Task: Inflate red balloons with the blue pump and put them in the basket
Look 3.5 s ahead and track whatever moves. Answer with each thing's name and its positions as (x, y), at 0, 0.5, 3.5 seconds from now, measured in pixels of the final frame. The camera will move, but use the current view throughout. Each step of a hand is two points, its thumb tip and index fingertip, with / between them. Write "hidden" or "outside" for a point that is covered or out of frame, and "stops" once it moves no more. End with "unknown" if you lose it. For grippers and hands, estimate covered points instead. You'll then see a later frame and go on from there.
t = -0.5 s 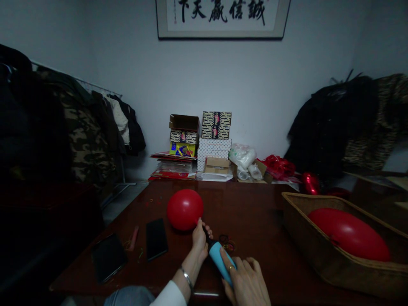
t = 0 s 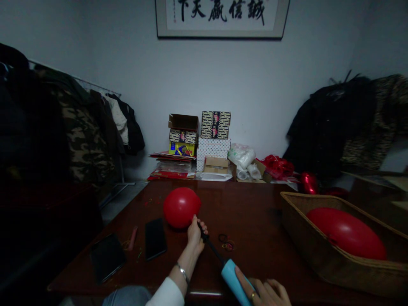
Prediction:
left hand: (195, 212)/(198, 222) (196, 214)/(199, 223) (200, 218)/(206, 227)

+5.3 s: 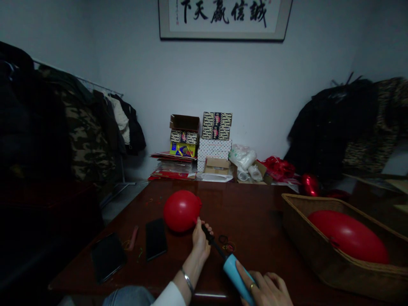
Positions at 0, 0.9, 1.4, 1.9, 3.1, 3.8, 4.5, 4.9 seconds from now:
blue hand pump with black nozzle: hidden (221, 258) (233, 273) hidden (230, 270) (227, 265) (221, 259) (225, 263)

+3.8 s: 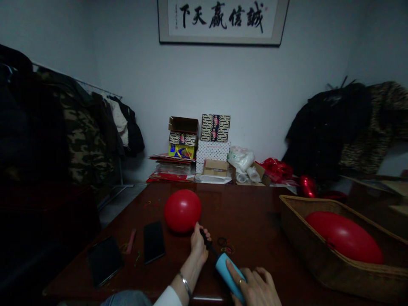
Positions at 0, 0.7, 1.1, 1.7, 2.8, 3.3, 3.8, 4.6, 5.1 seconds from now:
blue hand pump with black nozzle: (226, 268) (220, 262) (224, 266) (229, 271) (221, 265) (223, 267) (225, 269) (219, 262) (222, 266)
right hand: (241, 290)/(228, 262) (232, 283)/(222, 255) unknown

